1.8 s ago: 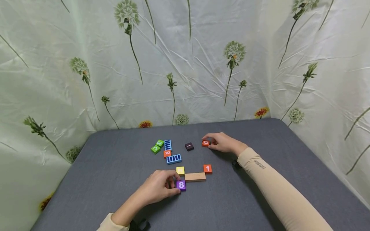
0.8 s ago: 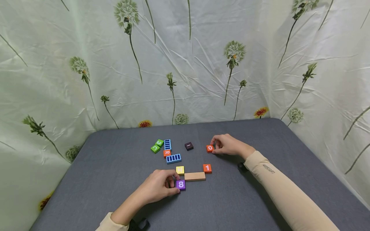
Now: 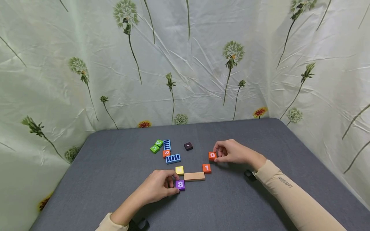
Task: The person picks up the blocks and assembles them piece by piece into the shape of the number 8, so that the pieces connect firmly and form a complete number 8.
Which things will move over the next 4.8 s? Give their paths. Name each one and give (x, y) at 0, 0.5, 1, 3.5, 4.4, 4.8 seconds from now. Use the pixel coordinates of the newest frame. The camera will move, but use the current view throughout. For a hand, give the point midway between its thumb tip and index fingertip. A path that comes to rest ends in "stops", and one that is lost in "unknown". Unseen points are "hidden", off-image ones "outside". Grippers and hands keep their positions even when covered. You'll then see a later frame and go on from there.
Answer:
red square block with a white 0: (212, 156) (212, 164) (212, 176) (209, 183) stops
right hand: (214, 158) (214, 168) (214, 179) (211, 186) stops

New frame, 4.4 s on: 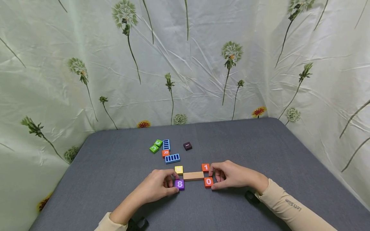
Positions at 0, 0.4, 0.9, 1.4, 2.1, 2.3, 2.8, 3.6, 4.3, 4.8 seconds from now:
green square block with a white C: (154, 148) (154, 148) (154, 148) (154, 148) (154, 149) (155, 152) (159, 156) (171, 173) (179, 193) (182, 200)
left hand: (177, 188) (169, 177) (151, 156) (151, 151) (150, 153) (150, 156) (155, 160) (167, 179) (176, 200) (179, 207)

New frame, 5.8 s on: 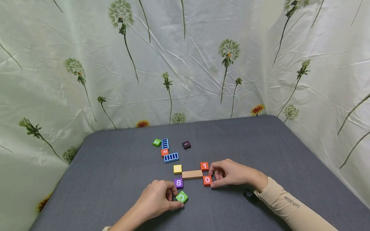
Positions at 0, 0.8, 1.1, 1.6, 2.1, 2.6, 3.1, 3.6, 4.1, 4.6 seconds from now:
right hand: (210, 183) (210, 183) (209, 183) (210, 183) (210, 183) (211, 180) (206, 160) (196, 146) (190, 144) (188, 145)

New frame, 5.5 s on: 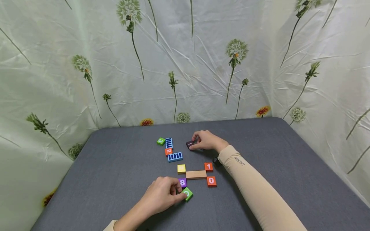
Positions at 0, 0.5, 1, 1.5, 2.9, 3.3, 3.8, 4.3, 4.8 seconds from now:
dark brown square block with a white line: (190, 144) (190, 144) (191, 144) (192, 144) (199, 158) (200, 166) (203, 176) (202, 185) (204, 195)
right hand: (189, 146) (188, 146) (188, 146) (190, 146) (198, 161) (200, 169) (201, 180) (201, 189) (203, 199)

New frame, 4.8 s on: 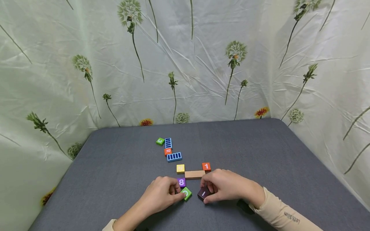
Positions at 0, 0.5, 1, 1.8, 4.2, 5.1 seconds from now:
right hand: (202, 199) (203, 203) (204, 202) (209, 202) (209, 199) (210, 182)

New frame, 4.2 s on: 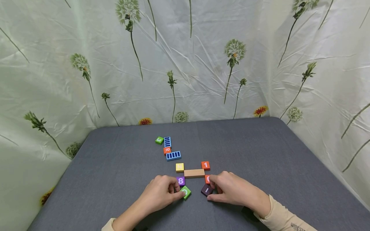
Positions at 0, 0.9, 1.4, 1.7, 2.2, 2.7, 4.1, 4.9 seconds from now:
right hand: (209, 197) (209, 181) (196, 163) (191, 157) (183, 156) (180, 155) stops

